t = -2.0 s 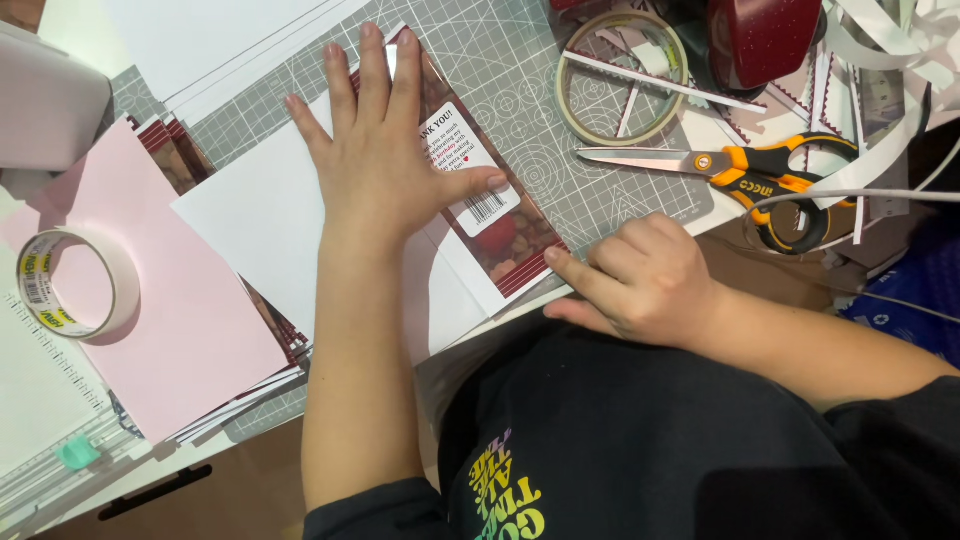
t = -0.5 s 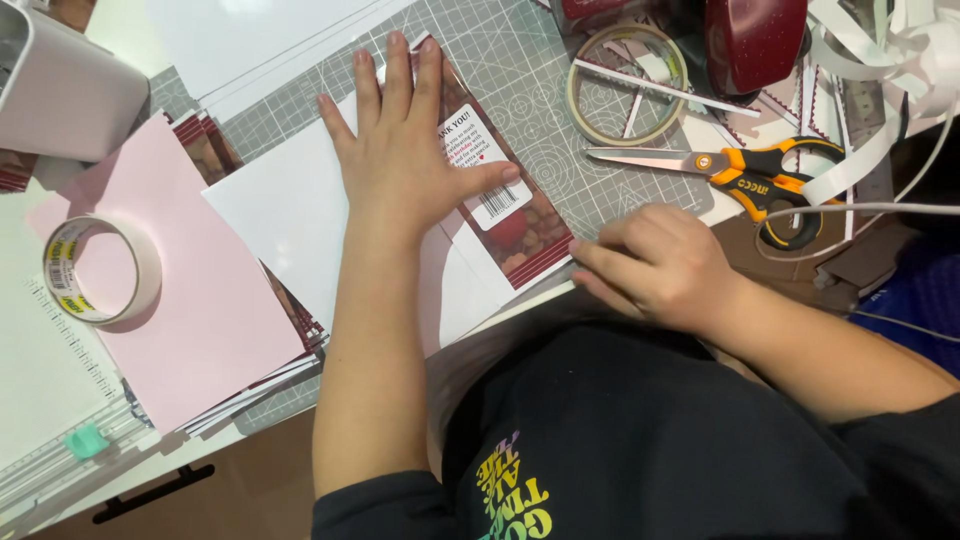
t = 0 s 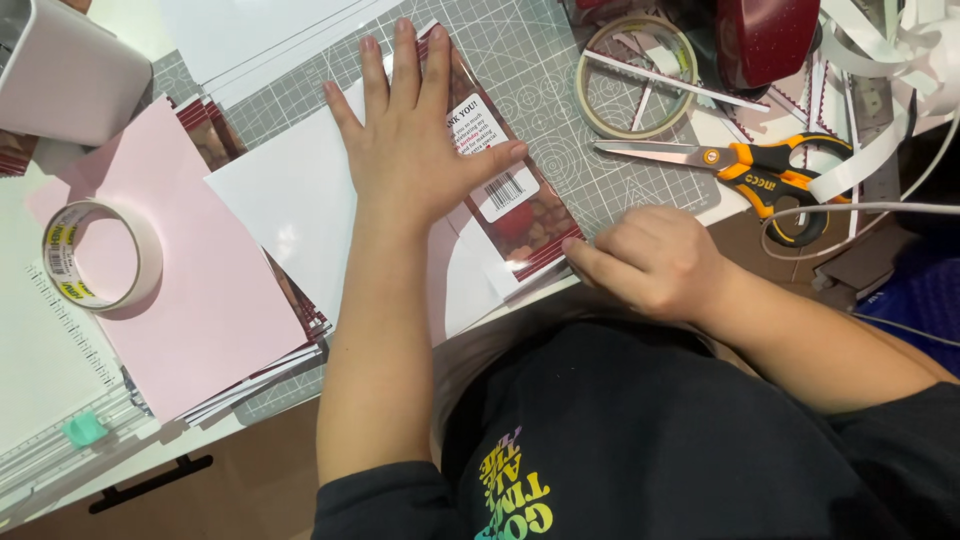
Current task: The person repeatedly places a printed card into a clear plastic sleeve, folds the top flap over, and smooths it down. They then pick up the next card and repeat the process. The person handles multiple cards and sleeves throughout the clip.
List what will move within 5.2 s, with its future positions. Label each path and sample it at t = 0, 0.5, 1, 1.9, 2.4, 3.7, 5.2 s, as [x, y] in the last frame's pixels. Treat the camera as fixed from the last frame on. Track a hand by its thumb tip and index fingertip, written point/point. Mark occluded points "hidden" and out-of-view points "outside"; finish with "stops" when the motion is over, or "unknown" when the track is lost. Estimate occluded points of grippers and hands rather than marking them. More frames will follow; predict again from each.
glossy maroon printed wrapper sheet: [417, 207] [414, 203] [416, 204] [418, 194] [415, 201] [388, 224] [443, 172]
left hand: [528, 150]/[434, 28] [530, 151]/[432, 26] [535, 163]/[432, 28] [472, 59]/[415, 10] [431, 54]/outside [398, 371]/[311, 336] [455, 196]/[413, 134]
right hand: [575, 256]/[570, 242] [575, 252]/[575, 245] [553, 282]/[558, 214] [569, 324]/[584, 226] [552, 289]/[566, 206] [457, 244]/[435, 197] [498, 249]/[495, 223]

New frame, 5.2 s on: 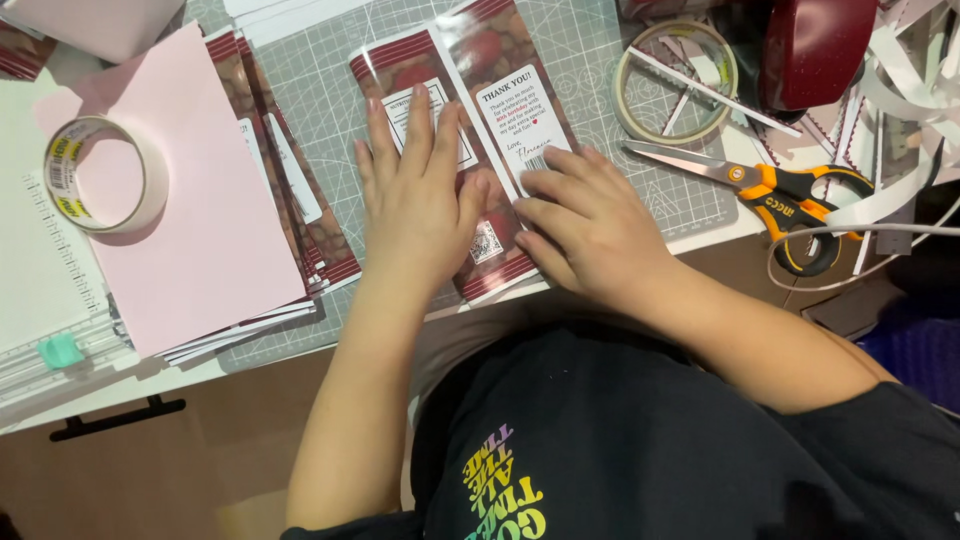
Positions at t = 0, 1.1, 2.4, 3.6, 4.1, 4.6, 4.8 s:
left hand: [484, 173]/[451, 104] [520, 234]/[458, 108] [480, 155]/[438, 77] [431, 153]/[399, 85] [436, 102]/[436, 32] [427, 96]/[421, 29] [424, 98]/[424, 31]
right hand: [520, 233]/[521, 206] [544, 238]/[530, 201] [495, 187]/[486, 155] [476, 131]/[451, 91] [469, 127]/[450, 89] [472, 130]/[451, 98] [476, 130]/[451, 101]

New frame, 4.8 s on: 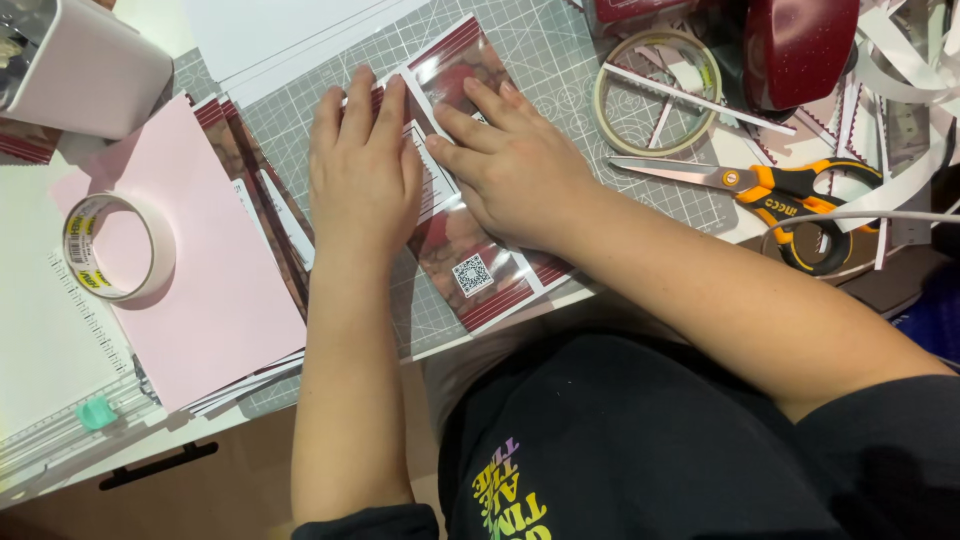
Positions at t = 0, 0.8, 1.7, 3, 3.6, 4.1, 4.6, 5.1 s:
glossy maroon printed wrapper sheet: [462, 174] [463, 177] [464, 184] [468, 192] [471, 191] [469, 192] [461, 187] [462, 179]
left hand: [403, 143]/[395, 80] [404, 142]/[391, 82] [489, 210]/[413, 102] [489, 195]/[416, 104] [488, 199]/[417, 104] [491, 197]/[417, 106] [481, 202]/[413, 107] [459, 198]/[382, 136]
right hand: [457, 169]/[430, 143] [456, 172]/[427, 145] [482, 157]/[444, 145] [536, 294]/[530, 292] [538, 291]/[531, 290] [542, 296]/[531, 292] [466, 186]/[444, 154] [441, 151]/[421, 111]

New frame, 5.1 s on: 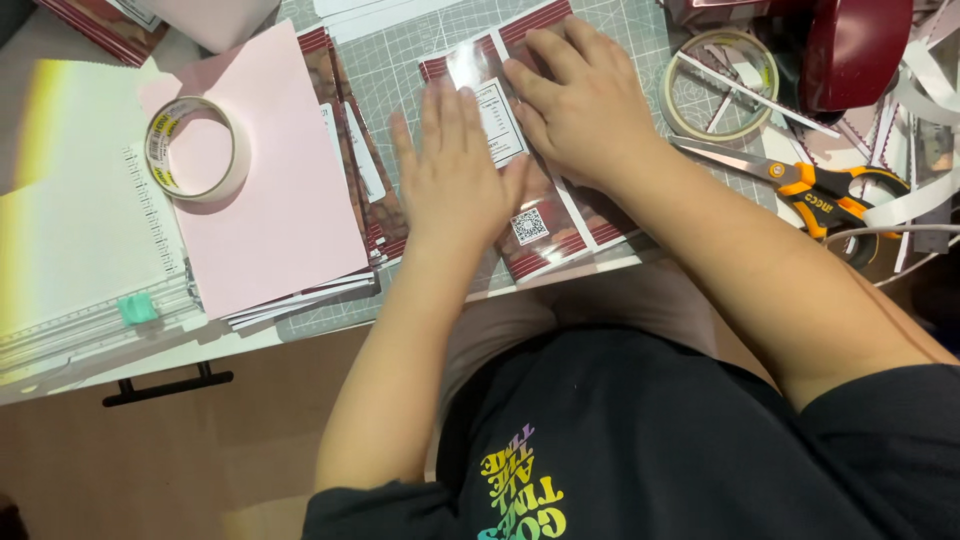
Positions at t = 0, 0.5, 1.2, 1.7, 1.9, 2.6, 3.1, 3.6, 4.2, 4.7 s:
glossy maroon printed wrapper sheet: [533, 138] [533, 143] [539, 152] [546, 151] [544, 147] [539, 148] [553, 148] [565, 150] [542, 164] [515, 112]
left hand: [526, 157]/[466, 87] [462, 110]/[411, 58] [536, 319]/[514, 265] [506, 232]/[501, 177] [467, 139]/[446, 82] [403, 99]/[398, 3] [398, 117]/[403, 11] [419, 113]/[407, 21] [423, 65]/outside [356, 146]/[266, 63]
right hand: [520, 108]/[510, 68] [518, 107]/[514, 69] [517, 106]/[512, 70] [522, 117]/[513, 63] [518, 143]/[509, 85] [441, 110]/[433, 69] [481, 223]/[465, 179] [531, 328]/[517, 294] [575, 222]/[621, 119] [562, 128]/[543, 98]

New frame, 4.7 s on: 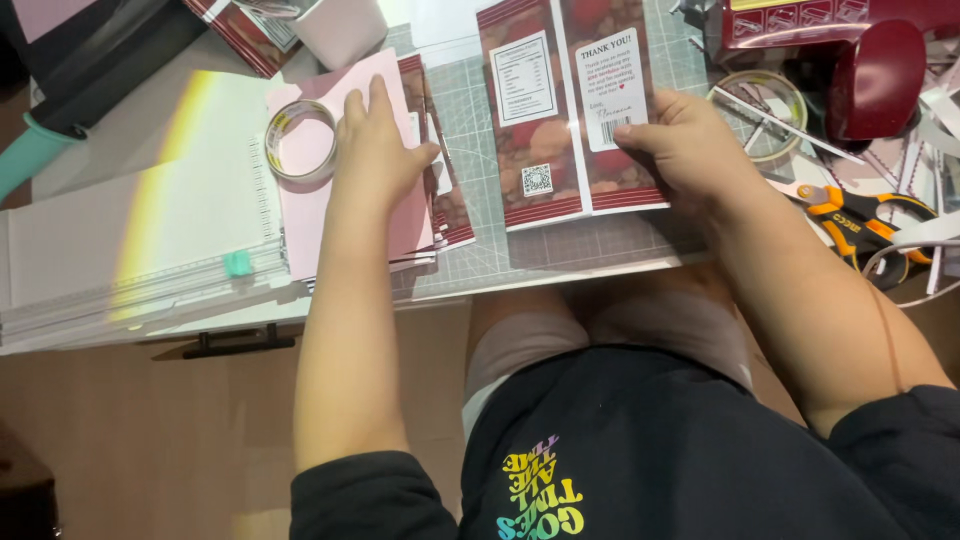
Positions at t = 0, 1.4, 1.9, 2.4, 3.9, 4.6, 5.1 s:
glossy maroon printed wrapper sheet: [578, 108] [407, 136] [428, 135] [415, 97] stops
glossy maroon printed wrapper sheet: [442, 21] [442, 21] [501, 1] outside [548, 45] [526, 201] [581, 162]
pink paper sheet: [348, 168] [326, 154] [342, 172] stops
white tape roll with yellow label: [303, 143] [302, 108] [303, 145] stops
left hand: [436, 145]/[375, 74] [305, 123]/[312, 70] [443, 171]/[443, 120] [423, 164]/[429, 123] [439, 97]/[457, 107] [553, 279]/[554, 287] [637, 273]/[672, 224]
right hand: [613, 133]/[599, 108] [433, 158]/[423, 128] [493, 44]/outside [513, 29]/[530, 18] [642, 162]/[631, 159] [663, 142]/[694, 105] [721, 119]/[699, 54]

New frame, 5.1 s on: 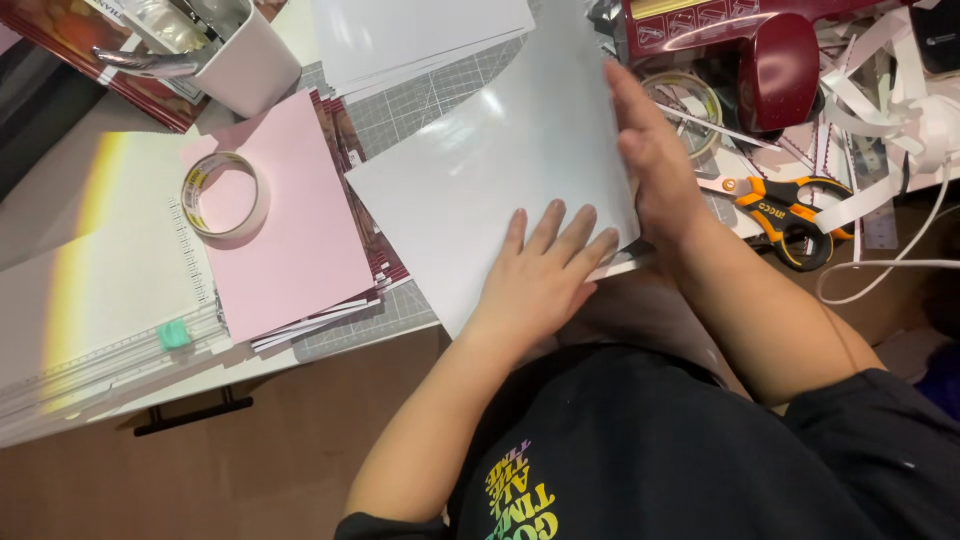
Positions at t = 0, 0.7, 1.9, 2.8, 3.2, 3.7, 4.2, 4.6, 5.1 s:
glossy maroon printed wrapper sheet: [502, 187] [463, 191] [480, 160] [494, 171] [495, 179] [495, 178] [500, 176] stops
left hand: [582, 283]/[605, 233] [529, 198]/[517, 136] [536, 143]/[533, 88] [576, 219]/[536, 87] [593, 222]/[534, 86] [595, 223]/[534, 87] [599, 222]/[536, 87] stops
right hand: [625, 135]/[602, 67] [520, 247]/[505, 179] [552, 233]/[548, 194] [614, 254]/[612, 246] [609, 260]/[609, 251] [611, 256]/[612, 250] [617, 253]/[616, 249] [624, 249]/[618, 247] [625, 266]/[624, 245]

